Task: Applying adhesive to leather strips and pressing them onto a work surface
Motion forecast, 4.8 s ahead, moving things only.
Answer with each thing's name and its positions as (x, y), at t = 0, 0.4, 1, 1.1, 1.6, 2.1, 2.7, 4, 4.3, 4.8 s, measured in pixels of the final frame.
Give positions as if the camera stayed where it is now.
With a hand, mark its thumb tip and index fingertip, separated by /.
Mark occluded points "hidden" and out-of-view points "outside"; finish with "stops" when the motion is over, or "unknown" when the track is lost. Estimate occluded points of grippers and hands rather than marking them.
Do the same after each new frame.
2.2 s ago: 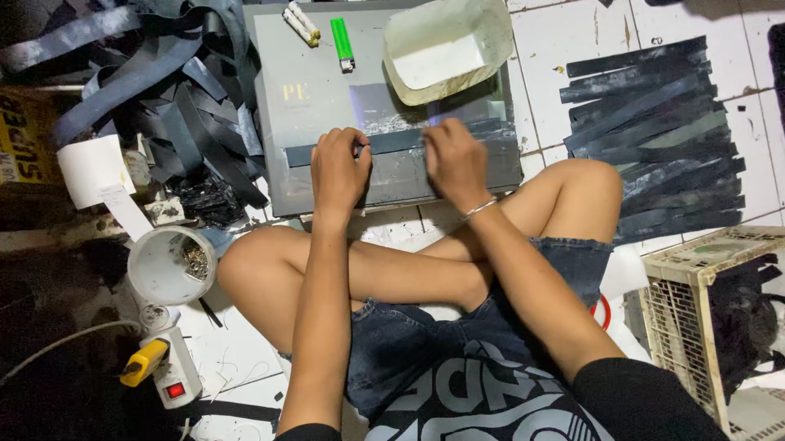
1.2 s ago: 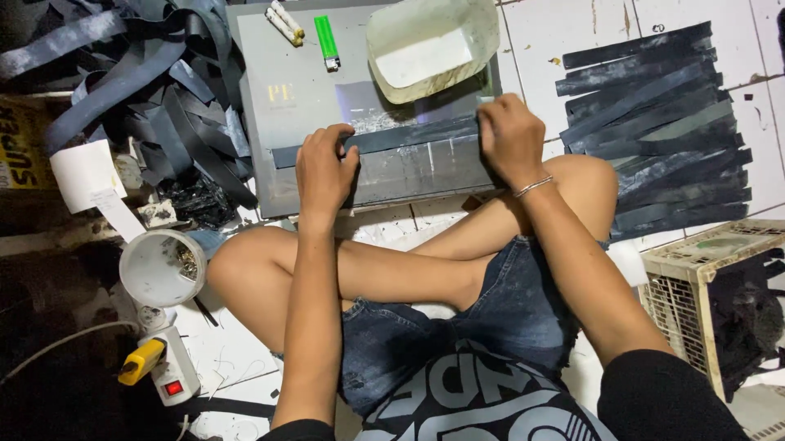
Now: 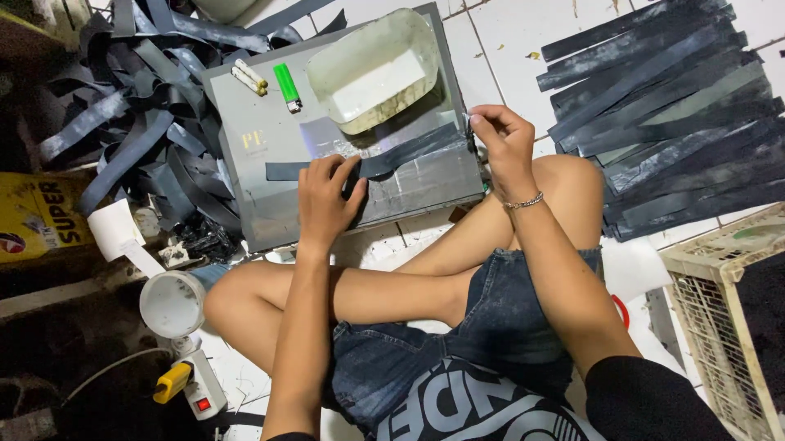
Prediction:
dark leather strip: (370, 165) (362, 159) (359, 160) (367, 159) (393, 156) (385, 158) (411, 150) (360, 162) (360, 164) (367, 171)
small dark glue applicator pad: (470, 121) (428, 163) (444, 135) (449, 135) (505, 112) (496, 120) (506, 112) (373, 86) (378, 101) (359, 130)
left hand: (364, 178)/(359, 156) (361, 172)/(358, 156) (362, 172)/(362, 162) (365, 175)/(365, 164) (367, 178)/(365, 169) (375, 183)/(373, 169) (361, 181)/(360, 163) (338, 182)/(337, 171) (339, 185)/(339, 173) (338, 184)/(340, 178)
right hand: (471, 119)/(471, 112) (437, 155)/(432, 152) (455, 132)/(450, 126) (460, 131)/(456, 124) (517, 109)/(516, 105) (505, 116)/(504, 113) (513, 110)/(513, 104) (384, 76)/(379, 80) (385, 92)/(379, 91) (365, 127)/(358, 126)

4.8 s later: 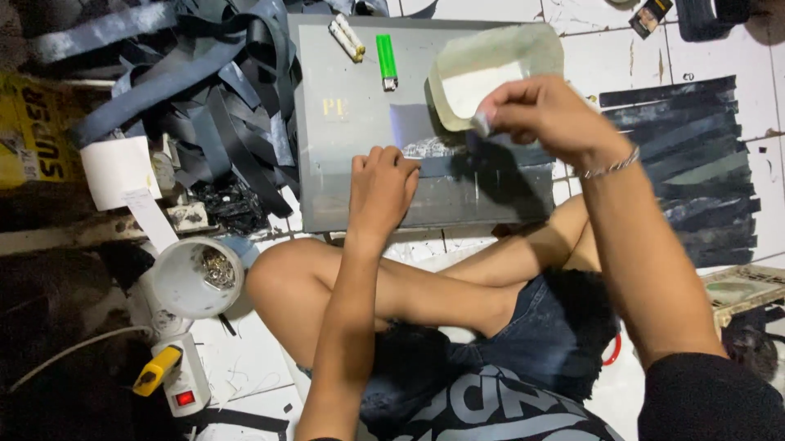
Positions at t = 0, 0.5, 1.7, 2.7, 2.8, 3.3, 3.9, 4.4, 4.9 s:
dark leather strip: (451, 165) (438, 167) (444, 163) (454, 159) (438, 161) (453, 159) (438, 160) (434, 162) (445, 158)
small dark glue applicator pad: (481, 124) (442, 166) (450, 156) (439, 160) (438, 161) (481, 160) hidden hidden hidden
right hand: (489, 123)/(483, 120) (449, 169)/(449, 164) (452, 154)/(451, 154) (490, 142)/(483, 146) (440, 162)/(437, 161) (482, 161)/(483, 160) (445, 148)/(443, 148) (443, 147)/(441, 147) (486, 157)/(483, 155)

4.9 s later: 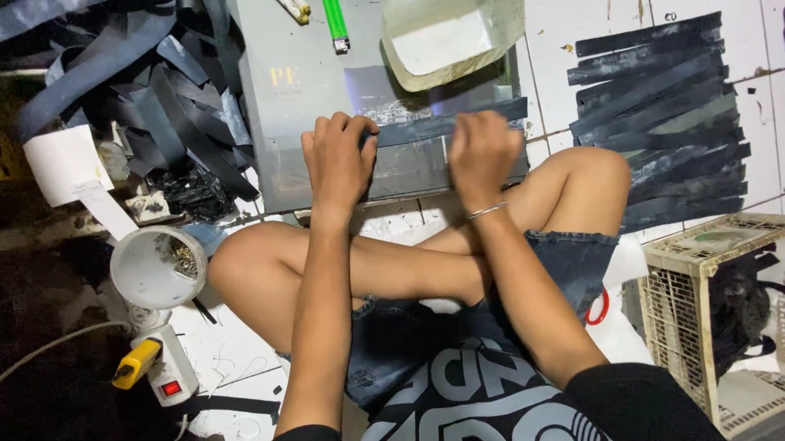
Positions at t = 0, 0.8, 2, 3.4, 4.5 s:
dark leather strip: (417, 130) (418, 132) (416, 132) (430, 127) (495, 112)
small dark glue applicator pad: hidden hidden hidden (531, 98) (578, 86)
left hand: (376, 143)/(374, 135) (375, 145)/(374, 137) (372, 142)/(374, 133) (374, 145)/(372, 136) (411, 142)/(415, 125)
right hand: (461, 125)/(458, 123) (495, 101)/(496, 104) (495, 111)/(493, 110) (533, 92)/(535, 93) (593, 86)/(587, 76)

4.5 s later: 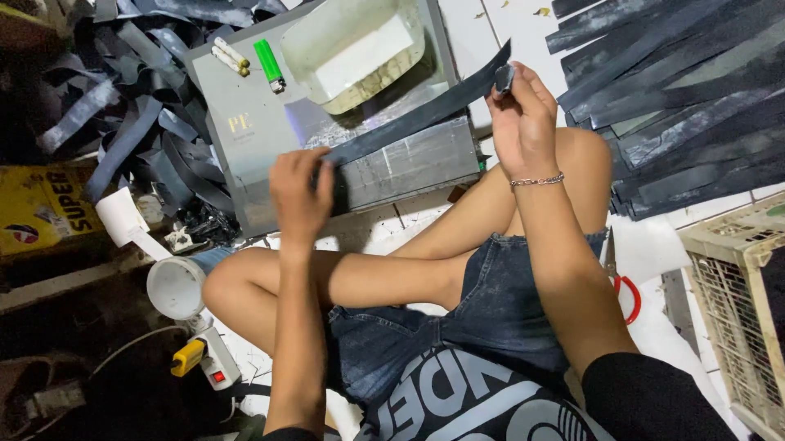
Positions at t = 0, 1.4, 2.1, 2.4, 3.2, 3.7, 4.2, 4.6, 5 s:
dark leather strip: (407, 124) (362, 138) (352, 147) (352, 145) (340, 147) (327, 147) (333, 149) stops
small dark glue applicator pad: (503, 78) (464, 107) (449, 111) (446, 106) (405, 64) (353, 70) (348, 73) (417, 123) (466, 111)
left hand: (328, 165)/(326, 150) (299, 167)/(298, 175) (253, 190)/(242, 182) (304, 185)/(297, 170) (362, 172)/(357, 150) (353, 169)/(346, 150) (358, 172)/(350, 154) (367, 172)/(362, 153) (361, 169)/(356, 151)
right hand: (518, 76)/(511, 66) (474, 101)/(468, 95) (456, 103)/(450, 99) (454, 100)/(450, 94) (405, 58)/(411, 49) (357, 54)/(356, 54) (348, 70)/(346, 66) (419, 121)/(418, 116) (474, 111)/(475, 108)

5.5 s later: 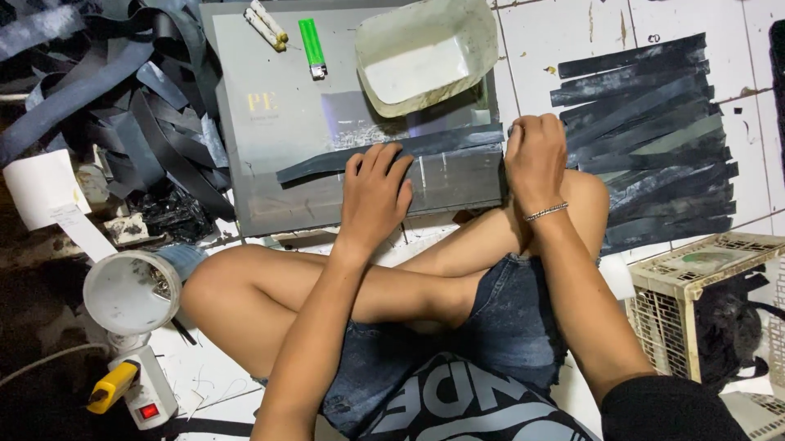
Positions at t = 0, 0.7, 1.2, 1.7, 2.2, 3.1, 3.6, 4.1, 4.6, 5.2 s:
small dark glue applicator pad: (512, 131) (460, 61) (416, 72) (459, 127) (458, 141) (464, 135) (506, 123) (430, 53) (413, 74) (452, 102)
right hand: (518, 131)/(517, 128) (466, 60)/(459, 54) (430, 57)/(424, 57) (460, 119)/(457, 118) (459, 146)/(463, 136) (469, 125)/(468, 125) (510, 115)/(509, 115) (433, 48)/(430, 46) (419, 60)/(417, 58) (454, 88)/(452, 91)

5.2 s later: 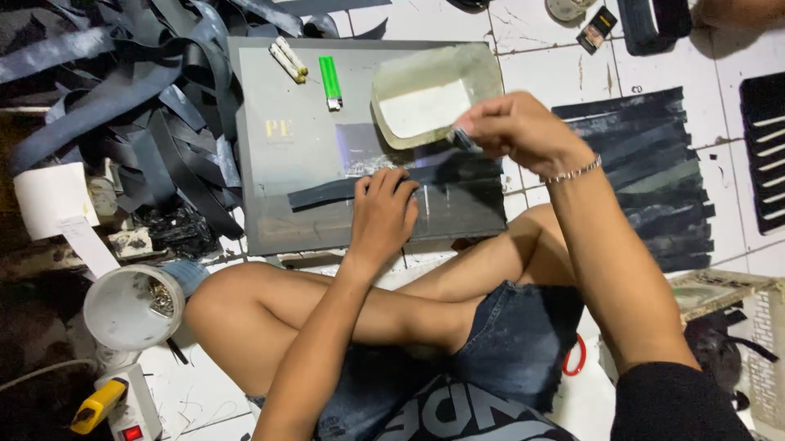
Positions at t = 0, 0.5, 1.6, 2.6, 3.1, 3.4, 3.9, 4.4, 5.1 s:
dark leather strip: (395, 180) (391, 179) (390, 177) (387, 175) (387, 175) (384, 176) (385, 176) (386, 174) (379, 180)
small dark glue applicator pad: (464, 138) (465, 174) (491, 160) (453, 172) (458, 166) (461, 164) (504, 158) (489, 173) (504, 167)
left hand: (414, 200)/(416, 187) (411, 199)/(415, 187) (410, 198)/(413, 186) (410, 199)/(413, 184) (407, 199)/(411, 185) (406, 198)/(410, 184) (403, 201)/(407, 183) (406, 206)/(407, 182) (283, 204)/(273, 178)
right hand: (467, 127)/(465, 129) (469, 178)/(468, 173) (494, 159)/(489, 156) (458, 171)/(453, 169) (484, 156)/(481, 153) (465, 160)/(462, 160) (507, 155)/(505, 153) (493, 169)/(491, 166) (511, 165)/(511, 159)

